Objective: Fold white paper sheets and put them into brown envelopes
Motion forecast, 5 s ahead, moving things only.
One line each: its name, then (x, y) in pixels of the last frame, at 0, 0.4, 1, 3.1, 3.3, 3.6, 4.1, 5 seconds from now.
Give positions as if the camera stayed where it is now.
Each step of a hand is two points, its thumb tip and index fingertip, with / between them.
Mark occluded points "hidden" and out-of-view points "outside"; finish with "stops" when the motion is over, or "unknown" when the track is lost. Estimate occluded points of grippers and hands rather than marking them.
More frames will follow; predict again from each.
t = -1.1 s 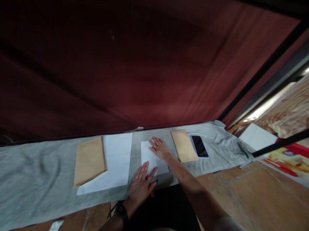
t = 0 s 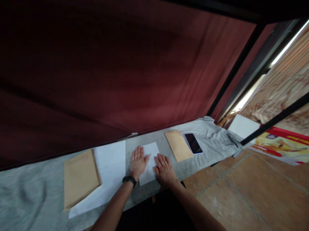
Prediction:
folded white paper sheet: (150, 163) (150, 163) (150, 162) (150, 163) (148, 150) (145, 145) (150, 168) (150, 165)
left hand: (149, 156)/(143, 148) (150, 162)/(149, 152) (151, 172)/(146, 161) unknown
right hand: (155, 168)/(155, 158) (155, 168)/(156, 157) (160, 170)/(163, 159) (157, 150)/(157, 152) unknown

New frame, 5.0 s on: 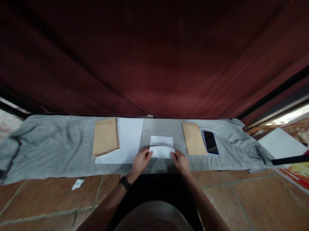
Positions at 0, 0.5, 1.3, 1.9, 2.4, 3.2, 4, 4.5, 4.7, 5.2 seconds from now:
left hand: (152, 152)/(152, 155) (152, 146)/(151, 148) (153, 141)/(150, 143) (153, 141)/(150, 142) (153, 141)/(150, 142) (165, 151)/(164, 142) (156, 148)/(153, 139) (163, 148)/(160, 139) (160, 148)/(157, 139) (160, 147)/(158, 138)
right hand: (172, 153)/(171, 156) (171, 148)/(173, 151) (171, 143)/(175, 145) (171, 143)/(175, 144) (162, 148)/(164, 140) (164, 152)/(163, 141) (171, 148)/(172, 140) (171, 148)/(172, 140) (168, 147)/(170, 140) (165, 148)/(166, 139)

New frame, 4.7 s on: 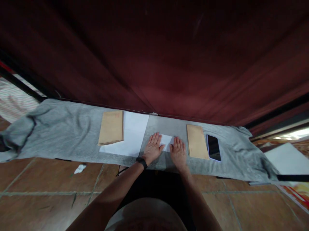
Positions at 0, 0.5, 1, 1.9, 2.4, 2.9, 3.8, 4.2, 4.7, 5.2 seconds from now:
left hand: (163, 146)/(161, 136) (163, 145)/(161, 136) (166, 149)/(162, 136) (166, 149)/(162, 137) (164, 146)/(162, 136) (160, 144)/(161, 136) (167, 150)/(167, 141) (162, 147)/(162, 138) (161, 147)/(162, 138) (167, 152)/(168, 142)
right hand: (171, 146)/(173, 139) (167, 146)/(169, 138) (170, 145)/(173, 137) (170, 145)/(173, 137) (170, 145)/(174, 137) (163, 146)/(165, 138) (169, 143)/(171, 136) (172, 143)/(175, 136) (163, 150)/(165, 141) (168, 148)/(171, 140)

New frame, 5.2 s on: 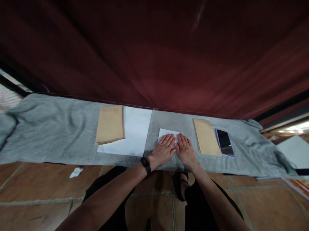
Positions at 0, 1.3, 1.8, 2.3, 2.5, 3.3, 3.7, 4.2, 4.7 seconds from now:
folded white paper sheet: (170, 139) (170, 138) (171, 139) (175, 124) (173, 130) (172, 143) stops
left hand: (175, 149)/(175, 139) (164, 139)/(163, 129) (164, 138)/(164, 129) (165, 129)/(159, 115) (163, 130)/(166, 124) (170, 146)/(172, 137) (172, 148)/(168, 135) (168, 146)/(162, 133) (167, 145)/(162, 133)
right hand: (176, 145)/(178, 136) (178, 138)/(178, 131) (178, 136)/(178, 130) (184, 128)/(182, 127) (183, 135)/(179, 135) (170, 148)/(170, 138) (174, 147)/(178, 137) (177, 147)/(183, 138) (172, 148)/(176, 138)

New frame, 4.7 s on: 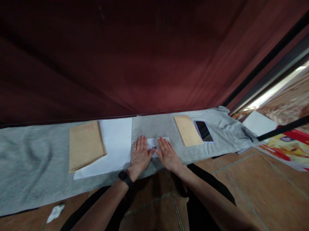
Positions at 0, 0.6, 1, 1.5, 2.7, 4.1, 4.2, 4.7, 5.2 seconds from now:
folded white paper sheet: (157, 148) (155, 148) (158, 147) (160, 147) (158, 147) (156, 139) (155, 141) (163, 131) (158, 140)
left hand: (153, 149)/(146, 139) (148, 148)/(144, 138) (163, 154)/(159, 142) (161, 153)/(155, 141) (150, 146)/(149, 138) (146, 135)/(144, 136) (146, 134)/(144, 136) (153, 135)/(152, 135) (146, 137)/(149, 136)
right hand: (158, 151)/(160, 140) (162, 150)/(165, 139) (163, 150)/(165, 139) (167, 149)/(168, 138) (164, 149)/(167, 138) (157, 155)/(157, 138) (160, 151)/(157, 137) (166, 133)/(162, 133) (166, 137)/(167, 139)

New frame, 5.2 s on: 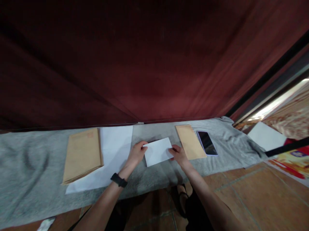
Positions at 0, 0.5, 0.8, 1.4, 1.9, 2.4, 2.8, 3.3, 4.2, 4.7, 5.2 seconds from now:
left hand: (146, 148)/(149, 146) (145, 147)/(149, 141) (146, 150)/(150, 143) (163, 159)/(160, 148) (161, 159)/(159, 148) (155, 157)/(154, 146) (153, 158)/(149, 146) (161, 164)/(157, 150) (168, 184)/(165, 167) (169, 185)/(167, 167) (170, 185)/(167, 164)
right hand: (167, 149)/(168, 150) (165, 155)/(166, 157) (168, 155)/(170, 157) (169, 155)/(170, 158) (161, 152)/(159, 147) (158, 157)/(159, 147) (163, 156)/(165, 145) (166, 156)/(167, 146) (149, 162)/(145, 157) (151, 153)/(149, 147) (161, 154)/(163, 144)

